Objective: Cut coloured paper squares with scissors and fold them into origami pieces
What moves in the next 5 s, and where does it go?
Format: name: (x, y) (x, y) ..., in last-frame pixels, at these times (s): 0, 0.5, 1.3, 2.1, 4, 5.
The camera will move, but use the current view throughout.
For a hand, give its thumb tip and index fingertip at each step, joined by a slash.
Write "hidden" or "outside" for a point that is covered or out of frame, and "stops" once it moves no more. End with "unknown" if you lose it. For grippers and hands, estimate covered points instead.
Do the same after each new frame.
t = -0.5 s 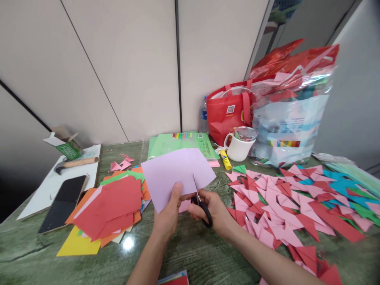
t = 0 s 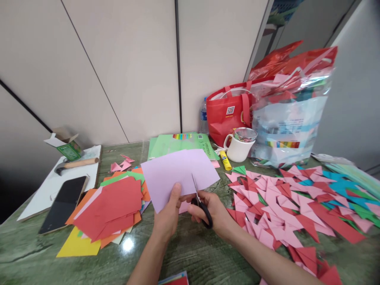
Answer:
black-handled scissors: (199, 203) (198, 204) (192, 228) (205, 191) hidden (210, 184)
lilac paper sheet: (175, 177) (176, 175) (159, 176) (179, 189) (62, 235) (62, 235)
pink paper sheet: (185, 207) (185, 207) (185, 207) (185, 207) (179, 187) (174, 189)
lilac paper square: hidden hidden (214, 188) (193, 185) hidden hidden
right hand: (185, 206)/(187, 203) (185, 208)/(187, 206) (183, 251)/(183, 236) (204, 188)/(202, 185) unknown

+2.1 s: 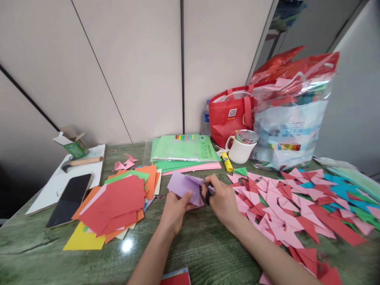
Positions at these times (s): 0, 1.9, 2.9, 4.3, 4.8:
black-handled scissors: (207, 191) hidden (212, 183) (191, 220) (194, 209)
lilac paper sheet: (182, 187) (73, 227) stops
pink paper sheet: (194, 205) (182, 184) (178, 186) (168, 174) (173, 178)
left hand: (196, 190)/(192, 187) (181, 191)/(181, 188) (161, 179)/(156, 174) (167, 175)/(165, 168) (178, 180)/(178, 180)

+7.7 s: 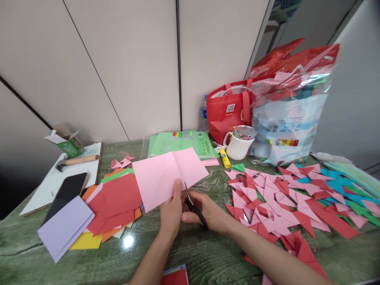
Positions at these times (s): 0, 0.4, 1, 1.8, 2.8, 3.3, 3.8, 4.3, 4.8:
right hand: (184, 225)/(182, 208) (183, 222)/(183, 208) (184, 221)/(183, 211) (181, 217)/(184, 210) (185, 214)/(186, 204) (183, 213)/(187, 206) (183, 211)/(187, 208) (181, 212)/(187, 209) (185, 213)/(187, 204)

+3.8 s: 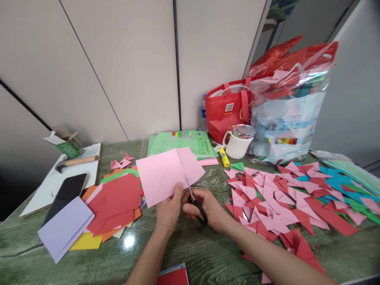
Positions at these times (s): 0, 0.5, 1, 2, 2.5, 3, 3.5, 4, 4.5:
black-handled scissors: (194, 200) (192, 201) (196, 201) (196, 200) (196, 201) (196, 200) (193, 210) (212, 177) (212, 179)
pink paper sheet: (170, 174) (168, 177) (174, 178) (175, 178) (175, 178) (175, 178) (154, 172) (179, 184) (191, 174)
left hand: (178, 183)/(176, 179) (172, 178)/(168, 172) (177, 183)/(171, 178) (177, 183)/(178, 185) (178, 182)/(178, 185) (178, 182)/(180, 189) (165, 175)/(158, 173) (187, 189)/(185, 186) (202, 198)/(197, 180)
right hand: (181, 210)/(186, 207) (180, 211)/(186, 209) (184, 212)/(186, 203) (182, 210)/(187, 205) (182, 207)/(186, 204) (182, 206)/(187, 206) (186, 225)/(183, 215) (199, 177)/(202, 172) (207, 172)/(212, 172)

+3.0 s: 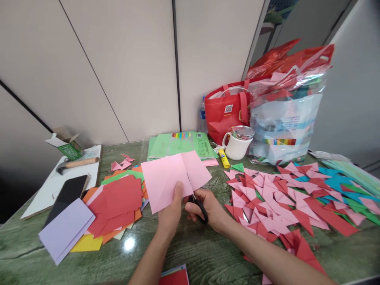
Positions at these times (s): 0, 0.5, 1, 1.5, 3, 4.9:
black-handled scissors: (196, 200) (193, 210) (212, 177) (212, 179) (192, 204) (191, 203)
pink paper sheet: (175, 179) (154, 173) (179, 185) (191, 174) (170, 176) (168, 173)
left hand: (178, 182)/(180, 190) (165, 176)/(158, 173) (187, 190)/(185, 186) (202, 198)/(197, 180) (177, 179)/(177, 180) (175, 179)/(172, 179)
right hand: (182, 206)/(187, 206) (186, 225)/(183, 215) (199, 177)/(201, 172) (206, 172)/(212, 172) (186, 222)/(182, 208) (180, 215)/(183, 208)

